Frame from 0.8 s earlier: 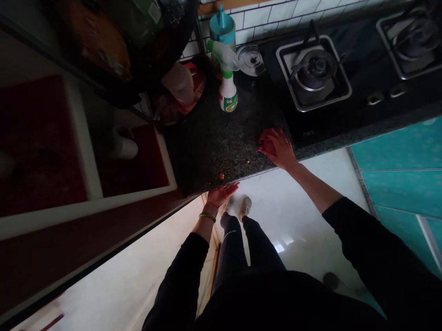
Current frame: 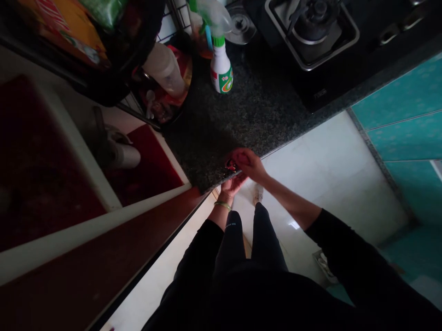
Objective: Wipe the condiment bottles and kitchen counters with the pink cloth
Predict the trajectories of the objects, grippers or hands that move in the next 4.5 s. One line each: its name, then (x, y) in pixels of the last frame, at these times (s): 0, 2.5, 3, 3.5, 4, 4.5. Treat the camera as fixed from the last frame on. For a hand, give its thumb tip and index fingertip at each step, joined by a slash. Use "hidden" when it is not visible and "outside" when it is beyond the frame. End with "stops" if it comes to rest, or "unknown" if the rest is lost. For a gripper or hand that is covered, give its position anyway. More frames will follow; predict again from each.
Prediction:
pink cloth: (240, 160) (212, 188) (190, 139) (243, 137) (221, 166) (175, 141)
right hand: (236, 160)/(232, 153) (219, 187)/(211, 183) (188, 149)/(187, 144) (237, 141)/(234, 140) (224, 173)/(219, 174) (176, 142)/(171, 143)

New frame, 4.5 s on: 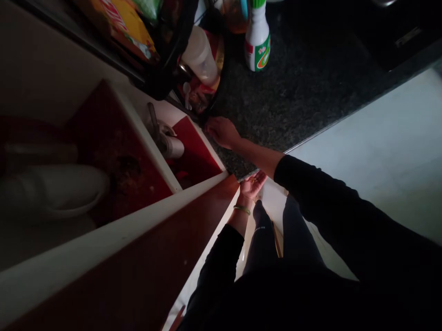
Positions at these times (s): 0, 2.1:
pink cloth: (211, 129) (351, 202)
left hand: (253, 173)/(257, 167) (285, 172)/(291, 168)
right hand: (211, 129)/(207, 131) (363, 187)/(347, 180)

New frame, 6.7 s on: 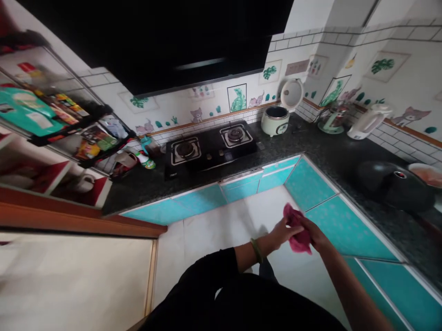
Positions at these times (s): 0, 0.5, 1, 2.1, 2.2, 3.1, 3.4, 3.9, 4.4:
pink cloth: (298, 230) (275, 172) (264, 154) (277, 140) stops
black lidded wok with red handle: (394, 187) (394, 187) (394, 187) (394, 187) (383, 180) (363, 155) (326, 134) (245, 120) (232, 120)
left hand: (305, 227)/(299, 220) (273, 163)/(272, 165) (258, 151)/(258, 154) (389, 187)/(386, 196) (401, 197)/(396, 206) (379, 177)/(380, 179) (349, 146)/(349, 151) (262, 127)/(265, 128) (244, 128)/(247, 129)
right hand: (298, 215)/(291, 219) (277, 157)/(275, 160) (264, 145)/(264, 145) (425, 234)/(435, 237) (422, 235)/(428, 238) (380, 200)/(376, 203) (357, 172)/(352, 175) (273, 142)/(273, 144) (252, 141)/(254, 140)

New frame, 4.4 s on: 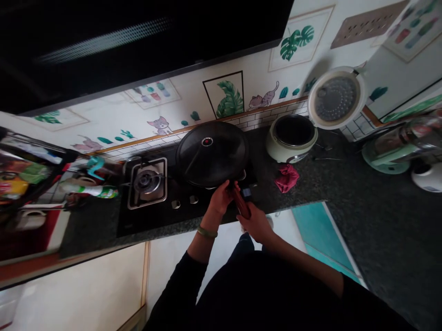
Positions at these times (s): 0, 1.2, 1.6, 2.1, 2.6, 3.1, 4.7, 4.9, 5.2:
pink cloth: (287, 178) (274, 185) (267, 187) (305, 179) (272, 184) (254, 154) hidden (351, 185) (350, 184)
pale green rice cooker lid: (336, 98) (336, 98) (336, 98) (336, 98) (336, 98) (336, 98) (345, 93) (332, 99) (300, 127)
left hand: (229, 181)/(234, 182) (220, 202)/(227, 203) (248, 216)/(246, 218) (242, 223)/(242, 223) (252, 217)/(253, 218) (250, 219)/(252, 223) (367, 98)/(368, 95) (346, 95)/(351, 89) (293, 139)/(296, 127)
right hand: (238, 217)/(242, 213) (278, 190)/(276, 183) (264, 184)/(259, 177) (304, 169)/(303, 167) (275, 186)/(284, 177) (250, 155)/(248, 151) unknown

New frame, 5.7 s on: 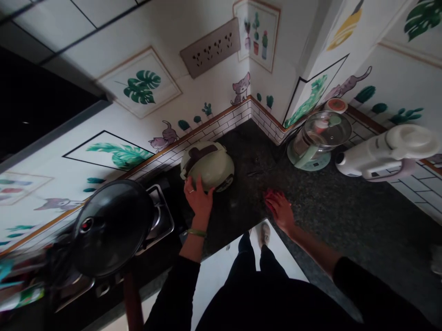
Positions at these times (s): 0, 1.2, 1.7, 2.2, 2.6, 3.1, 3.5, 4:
pink cloth: (271, 200) (267, 193) (243, 146) (255, 141) (260, 141) (298, 181) (281, 179) (340, 199)
pale green rice cooker lid: (206, 165) (205, 146) stops
black power cord: (254, 167) (252, 137) (248, 124) (241, 107) (241, 110) (244, 123) (268, 138) (268, 138)
left hand: (213, 187)/(199, 176) (257, 145)/(261, 137) unknown
right hand: (272, 207)/(266, 200) (268, 201)/(263, 196) (243, 145)/(240, 139) (253, 142)/(251, 136) (261, 147)/(260, 138) (300, 191)/(298, 182) (276, 188)/(277, 181) (332, 209)/(330, 198)

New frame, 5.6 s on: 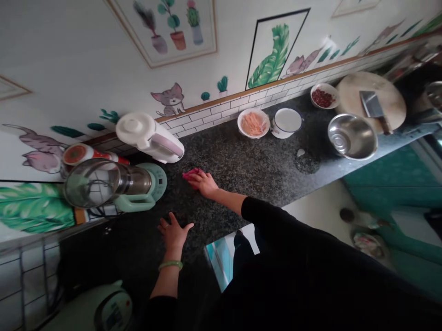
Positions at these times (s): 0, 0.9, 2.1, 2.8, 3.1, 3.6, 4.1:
pink cloth: (193, 176) (272, 182) (303, 162) (311, 148) (268, 164) (288, 143) (252, 142)
white bowl of sliced pink meat: (253, 123) (253, 123) (253, 123) (253, 123) (253, 123) (253, 122) (229, 129)
left hand: (191, 221)/(169, 213) (191, 218)/(170, 212) (258, 200)/(253, 185) (259, 200)/(255, 185) (257, 184)/(254, 178) (249, 130)/(244, 126) (226, 143)/(222, 139)
right hand: (197, 183)/(189, 179) (273, 190)/(266, 185) (308, 167)/(301, 163) (308, 154)/(304, 148) (267, 169)/(261, 166) (288, 149)/(283, 146) (255, 149)/(250, 148)

